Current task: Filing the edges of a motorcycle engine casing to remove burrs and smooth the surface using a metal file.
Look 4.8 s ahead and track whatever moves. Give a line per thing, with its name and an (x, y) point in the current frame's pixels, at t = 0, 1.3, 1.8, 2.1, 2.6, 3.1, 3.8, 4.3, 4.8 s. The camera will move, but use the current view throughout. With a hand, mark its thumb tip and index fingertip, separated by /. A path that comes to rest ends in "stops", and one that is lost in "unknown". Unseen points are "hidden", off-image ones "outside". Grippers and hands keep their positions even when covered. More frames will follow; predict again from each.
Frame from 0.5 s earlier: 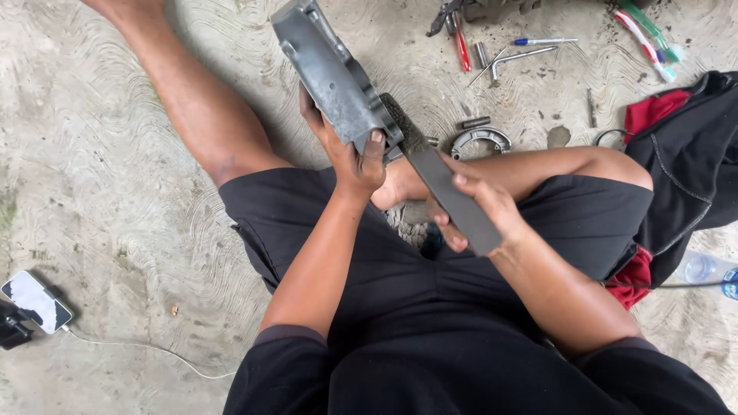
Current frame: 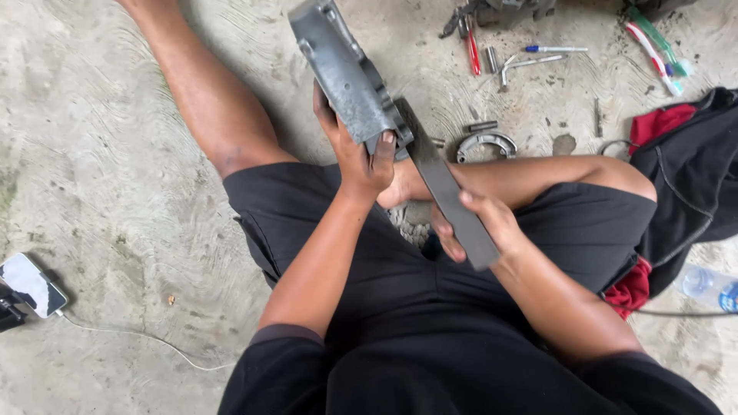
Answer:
gray metal engine casing: (348, 76) (346, 71) (306, 78) (308, 80) (300, 83) (324, 78) (346, 76) (334, 75) (332, 77)
long flat dark gray file: (445, 184) (402, 175) (392, 174) (388, 167) (378, 175) (411, 169) (412, 175) (414, 183) (421, 192)
left hand: (389, 131)/(344, 83) (371, 127)/(335, 85) (314, 124)/(287, 93) (323, 124)/(287, 94) (319, 123)/(279, 100) (357, 120)/(322, 87) (375, 126)/(329, 84) (368, 129)/(329, 85) (360, 129)/(319, 80)
right hand: (461, 191)/(431, 171) (400, 206)/(405, 151) (407, 233)/(405, 189) (375, 194)/(377, 144) (373, 210)/(371, 157) (413, 205)/(410, 147) (407, 206)/(407, 147) (413, 214)/(409, 154) (432, 228)/(422, 172)

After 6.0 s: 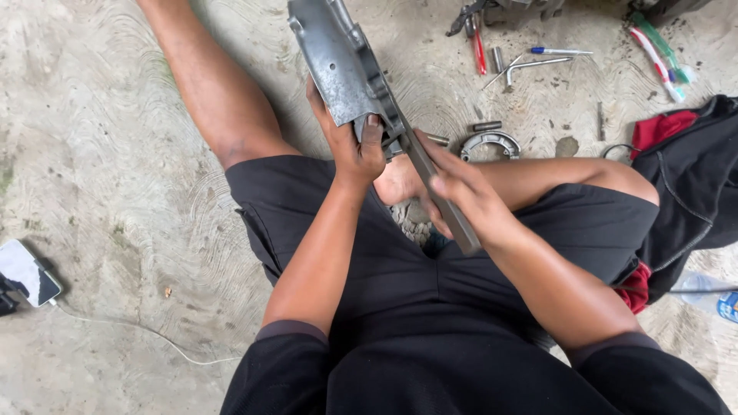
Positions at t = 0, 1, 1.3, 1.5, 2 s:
long flat dark gray file: (429, 173) (428, 169) (423, 176) (409, 168) (398, 181)
left hand: (371, 116)/(343, 75) (374, 116)/(319, 83) (374, 117)/(320, 71) (355, 117)/(323, 83) (338, 124)/(327, 90)
right hand: (438, 182)/(416, 136) (436, 188)/(417, 134) (431, 200)/(419, 142) (409, 192)/(403, 131) (396, 201)/(397, 141)

